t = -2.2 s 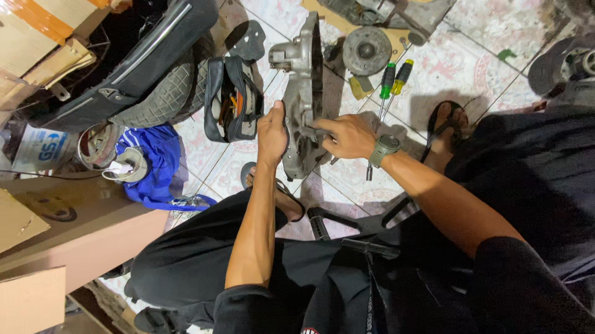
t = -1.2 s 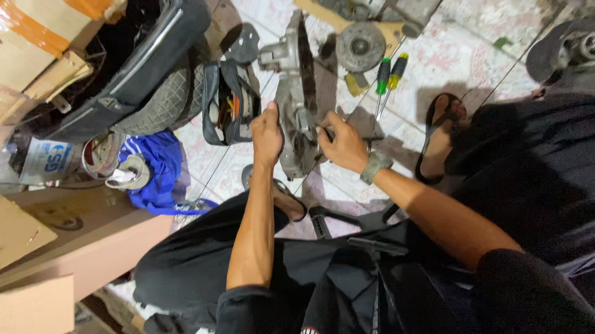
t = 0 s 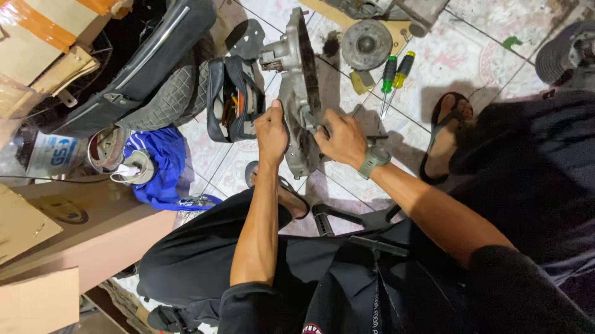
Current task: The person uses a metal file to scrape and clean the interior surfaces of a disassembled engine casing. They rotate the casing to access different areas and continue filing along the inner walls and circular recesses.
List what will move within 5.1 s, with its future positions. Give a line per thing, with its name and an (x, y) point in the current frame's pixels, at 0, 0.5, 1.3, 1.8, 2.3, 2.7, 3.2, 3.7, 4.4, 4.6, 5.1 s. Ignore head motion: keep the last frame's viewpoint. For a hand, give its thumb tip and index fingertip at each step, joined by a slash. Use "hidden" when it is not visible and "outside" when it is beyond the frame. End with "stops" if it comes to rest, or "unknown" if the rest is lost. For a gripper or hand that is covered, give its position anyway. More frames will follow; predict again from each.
flat metal file: (320, 129) (313, 134) (318, 132) (323, 131) (321, 137) (310, 135) (305, 134) (315, 130) (310, 137) (310, 141) (314, 130)
right hand: (321, 126)/(328, 127) (319, 147)/(307, 117) (332, 140)/(328, 135) (326, 135)/(331, 132) (319, 143)/(321, 141) (323, 138)/(322, 143) (318, 141)/(315, 139) (319, 133)/(318, 135) (309, 142)/(308, 142) (308, 140)/(308, 139) (313, 135)/(314, 130)

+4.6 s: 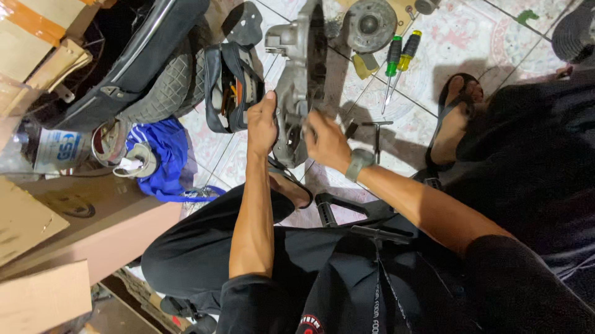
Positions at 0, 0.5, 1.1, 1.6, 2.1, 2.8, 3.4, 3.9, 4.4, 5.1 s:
flat metal file: (308, 130) (312, 119) (327, 119) (309, 108) (314, 110) (323, 119) (320, 128) (297, 121) (283, 128) (298, 114)
left hand: (269, 99)/(281, 106) (275, 100)/(286, 107) (270, 100)/(283, 106) (276, 94)/(286, 108) (281, 93)/(290, 110) (278, 91)/(290, 105) (273, 93)/(281, 102) (264, 91)/(270, 109) (263, 92)/(266, 114) (270, 90)/(271, 110)
right hand: (306, 129)/(305, 128) (310, 123)/(312, 119) (322, 118)/(323, 118) (320, 120)/(320, 121) (320, 126)/(325, 119) (322, 124)/(323, 123) (318, 133)/(319, 128) (300, 130)/(298, 125) (292, 141)/(293, 137) (302, 127)/(307, 125)

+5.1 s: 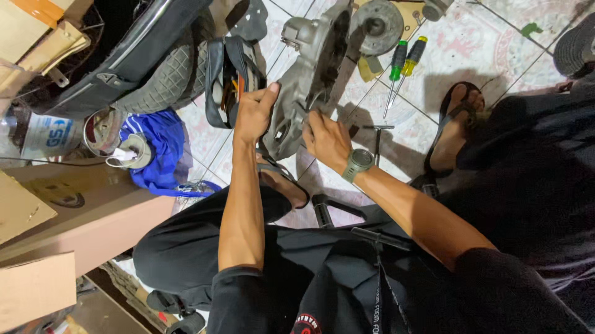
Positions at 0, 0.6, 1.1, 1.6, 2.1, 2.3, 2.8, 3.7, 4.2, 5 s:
flat metal file: (303, 114) (293, 120) (304, 122) (318, 120) (312, 127) (322, 145) (312, 124) (318, 123) stops
left hand: (275, 88)/(275, 108) (273, 88)/(273, 111) (276, 86)/(272, 114) (276, 81)/(274, 106) (272, 74)/(255, 99) (271, 78)/(274, 102) (285, 80)/(284, 80) (301, 67)/(290, 65) (299, 73)/(293, 69) (285, 80)/(280, 79)
right hand: (306, 127)/(312, 125) (303, 128)/(303, 125) (303, 130)/(304, 131) (315, 123)/(315, 117) (311, 138)/(312, 139) (318, 147)/(324, 150) (314, 137)/(318, 140) (318, 132)/(321, 134) (318, 131)/(319, 135) (321, 134)/(324, 137)

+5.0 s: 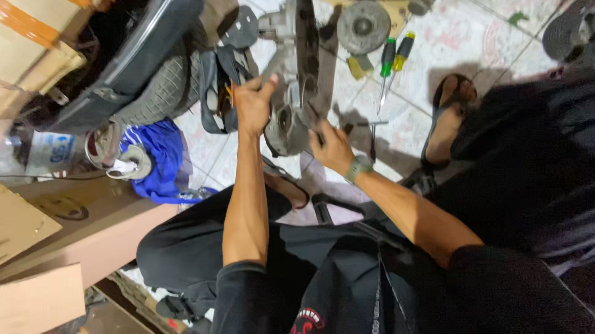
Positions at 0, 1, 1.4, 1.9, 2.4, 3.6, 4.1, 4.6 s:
flat metal file: (311, 122) (306, 128) (317, 134) (314, 97) (322, 121) (330, 121) (309, 120) (323, 119)
left hand: (274, 81)/(269, 81) (280, 76)/(275, 72) (273, 80)/(271, 82) (282, 77)/(277, 71) (277, 82)/(273, 76) (275, 70)/(280, 69) (271, 58)/(271, 72) (279, 41)/(276, 47)
right hand: (312, 132)/(316, 135) (305, 139)/(309, 143) (316, 139)/(322, 145) (311, 103)/(315, 105) (320, 125)/(323, 130) (326, 137)/(327, 137) (317, 131)/(321, 131) (323, 121)/(327, 122)

